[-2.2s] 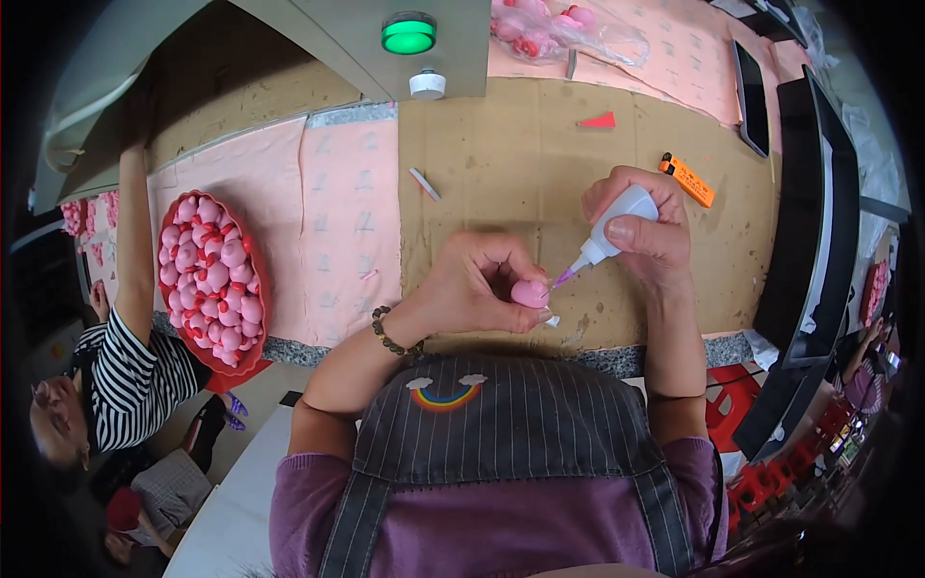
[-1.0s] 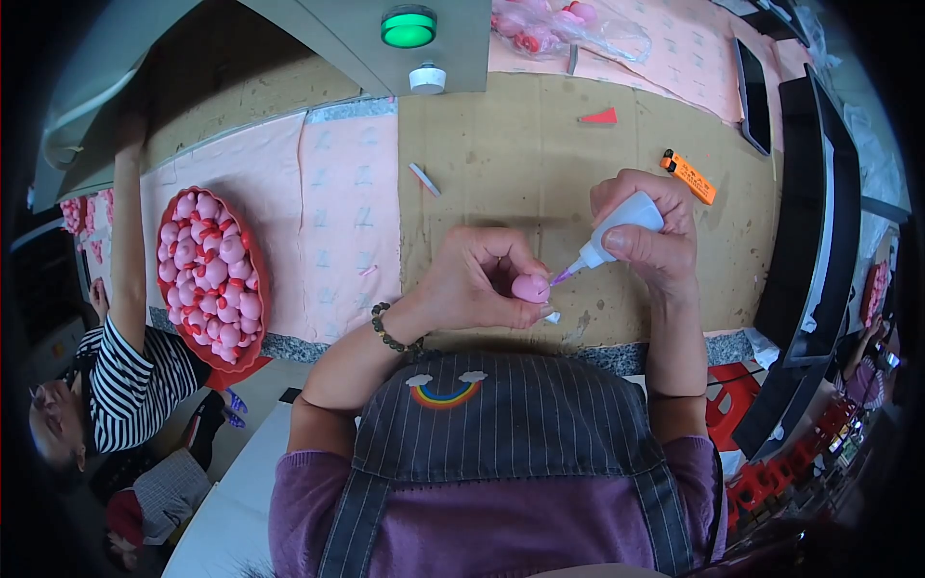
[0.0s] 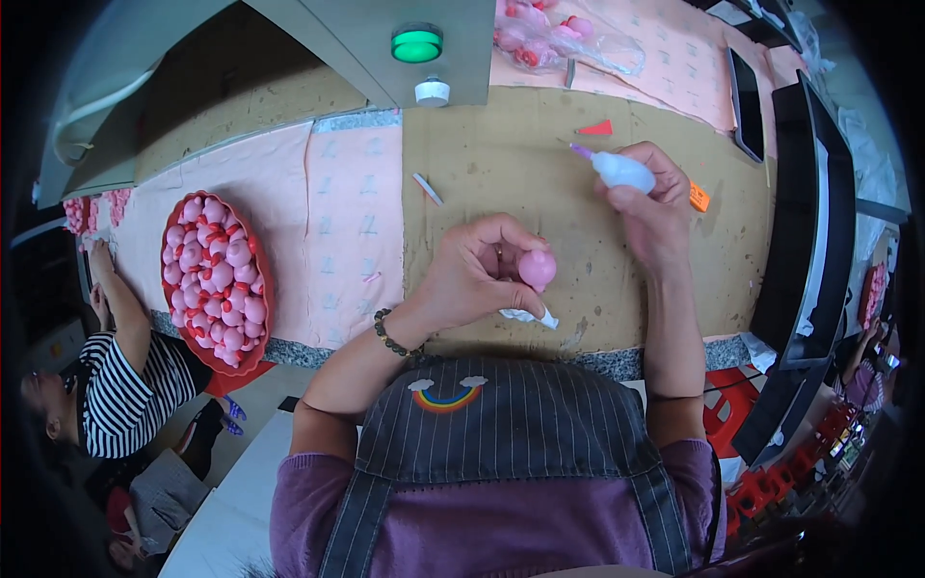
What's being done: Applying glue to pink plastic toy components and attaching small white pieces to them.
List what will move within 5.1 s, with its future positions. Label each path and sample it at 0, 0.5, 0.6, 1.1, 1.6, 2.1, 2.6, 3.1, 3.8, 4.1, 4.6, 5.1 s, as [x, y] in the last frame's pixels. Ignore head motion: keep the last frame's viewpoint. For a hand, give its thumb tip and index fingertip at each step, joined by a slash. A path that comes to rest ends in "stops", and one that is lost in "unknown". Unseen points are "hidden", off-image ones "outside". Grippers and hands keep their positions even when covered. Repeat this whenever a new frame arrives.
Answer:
pink plastic toy with red trim: [536, 269] [505, 237] [498, 231] [505, 242] [526, 254] [534, 268] [536, 306] [527, 319] stops
white glue bottle: [620, 171] [563, 188] stops
crumpled white tissue: [532, 315] [532, 315] [502, 309] [509, 272] [551, 278] [574, 282] [569, 271] stops
left hand: [542, 308]/[542, 253] [490, 249]/[499, 215] [481, 240]/[490, 206] [505, 271]/[513, 219] [523, 274]/[525, 223] [528, 289]/[540, 239] [528, 322]/[550, 280] [527, 331]/[542, 296] [523, 333]/[542, 296] [524, 330]/[541, 295] [532, 333]/[546, 292] [539, 330]/[539, 290]
right hand: [610, 193]/[612, 166] [585, 260]/[602, 227] [536, 302]/[535, 279] [540, 259]/[534, 243] [564, 220]/[557, 209] [592, 269]/[583, 255] [554, 313]/[552, 305] [542, 328]/[541, 326] [543, 327]/[540, 326] [542, 326]/[539, 325] [553, 324]/[547, 313] [551, 311]/[545, 312]

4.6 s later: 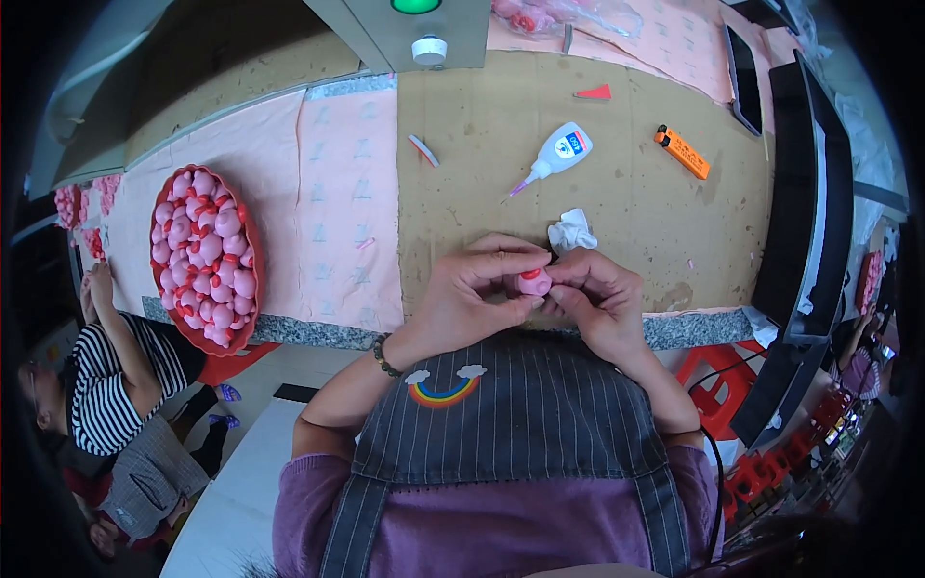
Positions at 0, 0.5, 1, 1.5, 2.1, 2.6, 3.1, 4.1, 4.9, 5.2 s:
pink plastic toy with red trim: [533, 282] [532, 281] [539, 277] [518, 251] [524, 259] [527, 252] [524, 267] [535, 287] stops
left hand: [533, 300]/[547, 256] [541, 296]/[541, 252] [549, 311]/[546, 256] [535, 263]/[526, 226] [534, 274]/[528, 236] [530, 274]/[523, 237] [535, 282]/[522, 259] [529, 299]/[535, 272] stops
right hand: [555, 290]/[548, 277] [553, 276]/[547, 276] [554, 261]/[554, 260] [545, 272]/[545, 245] [537, 269]/[541, 254] [543, 266]/[542, 237] [538, 274]/[530, 255] [537, 300]/[542, 271] [537, 297]/[543, 273] [529, 322]/[545, 280]

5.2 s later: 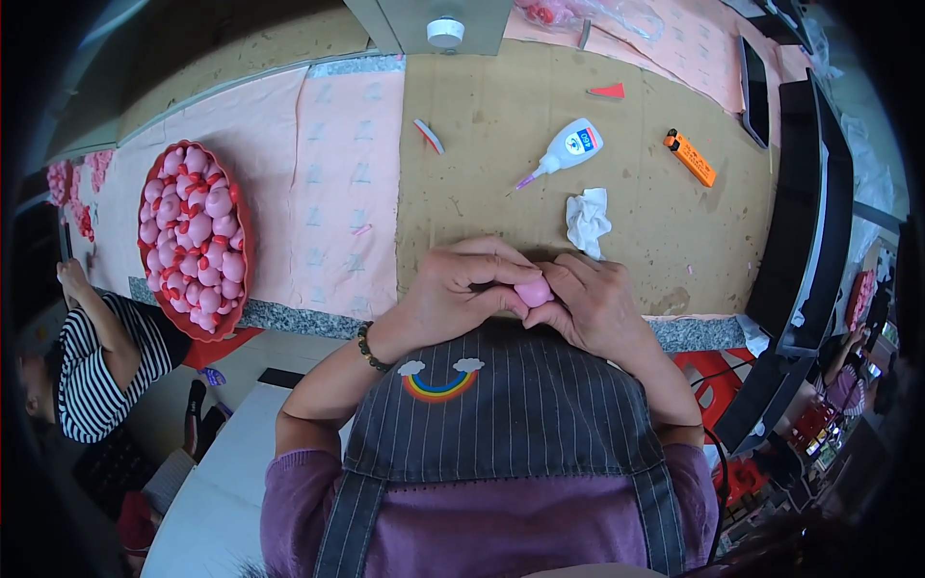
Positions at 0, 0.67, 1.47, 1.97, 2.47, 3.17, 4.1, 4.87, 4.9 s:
pink plastic toy with red trim: [533, 290] [529, 292] [529, 276] [532, 275] [533, 278] [532, 283] [495, 260] [488, 254] [496, 255]
left hand: [524, 300]/[535, 275] [506, 287]/[529, 287] [523, 283]/[548, 271] [527, 288]/[542, 274] [533, 290]/[543, 277] [528, 291]/[534, 283] [506, 285]/[509, 236] [501, 282]/[498, 230] [510, 284]/[509, 233]
right hand: [526, 319]/[545, 277] [530, 301]/[552, 290] [523, 309]/[546, 303] [556, 280]/[549, 266] [551, 284]/[549, 278] [546, 283]/[540, 283] [623, 96]/[611, 80] [540, 199]/[539, 200] [555, 218]/[554, 219]

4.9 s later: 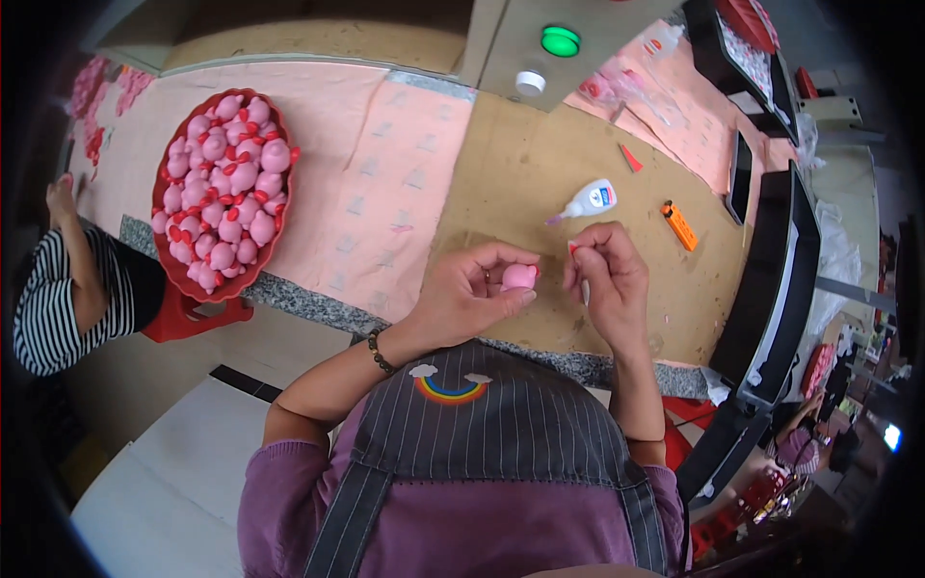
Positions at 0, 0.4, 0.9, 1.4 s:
pink plastic toy with red trim: [519, 277] [533, 305] [522, 298] [523, 304]
small red piece: [572, 247] [553, 295] [568, 294] [561, 308]
left hand: [528, 303]/[532, 261] [536, 326]/[548, 293] [519, 312]/[535, 292] [518, 319]/[538, 291]
right hand: [574, 254]/[574, 254] [564, 299]/[560, 295] [577, 302]/[579, 300] [570, 310]/[573, 311]

